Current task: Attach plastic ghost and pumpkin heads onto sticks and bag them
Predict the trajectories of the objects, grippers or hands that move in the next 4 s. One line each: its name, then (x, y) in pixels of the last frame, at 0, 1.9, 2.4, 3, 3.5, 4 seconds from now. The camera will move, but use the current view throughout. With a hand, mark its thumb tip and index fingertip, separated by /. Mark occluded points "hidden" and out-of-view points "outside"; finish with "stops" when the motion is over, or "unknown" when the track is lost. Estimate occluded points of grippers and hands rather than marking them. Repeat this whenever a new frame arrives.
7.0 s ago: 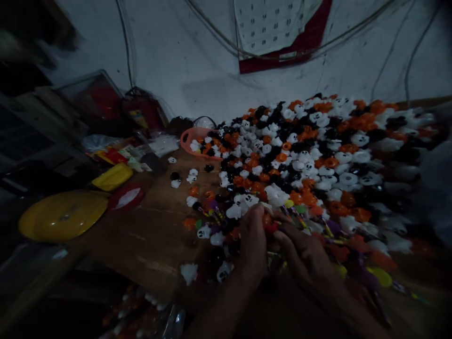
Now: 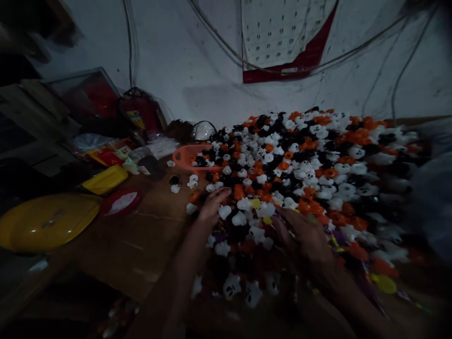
orange pumpkin head: hidden (251, 205) (260, 207) (271, 205) (267, 208) (284, 216)
stick with red top: hidden hidden (289, 209) (290, 212) (285, 210) (303, 225)
right hand: (275, 219)/(271, 209) (267, 216)/(268, 220) (279, 231)/(276, 230) (296, 216)/(293, 233) (279, 225)/(280, 227) (303, 228)/(304, 247)

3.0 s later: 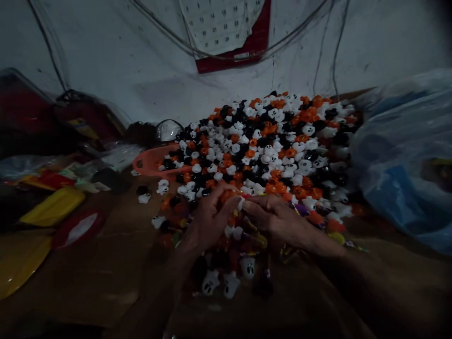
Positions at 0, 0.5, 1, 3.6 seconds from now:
orange pumpkin head: (227, 198) (227, 200) (241, 205) hidden
stick with red top: (244, 201) (246, 198) (258, 210) hidden
left hand: (237, 197)/(237, 196) (234, 198)/(236, 207) (254, 205)/(255, 205) (220, 177)/(232, 190)
right hand: (247, 204)/(250, 220) (242, 214)/(244, 215) (256, 213)/(261, 230) unknown

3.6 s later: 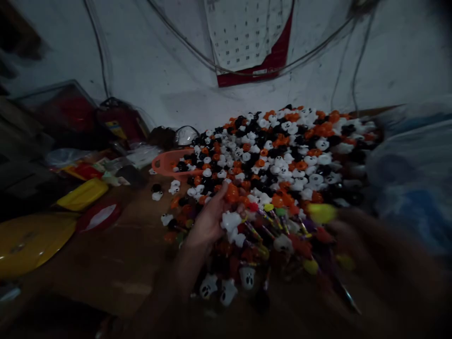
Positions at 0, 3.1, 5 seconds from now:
left hand: (229, 183)/(239, 196) (259, 262)/(259, 239) (221, 194)/(221, 188)

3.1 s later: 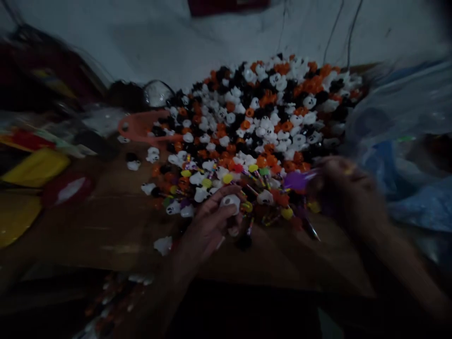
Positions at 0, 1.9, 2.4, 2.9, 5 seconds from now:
left hand: (239, 210)/(240, 193) (200, 154)/(200, 148) (183, 146)/(181, 146) (158, 123)/(163, 125) (226, 170)/(233, 180)

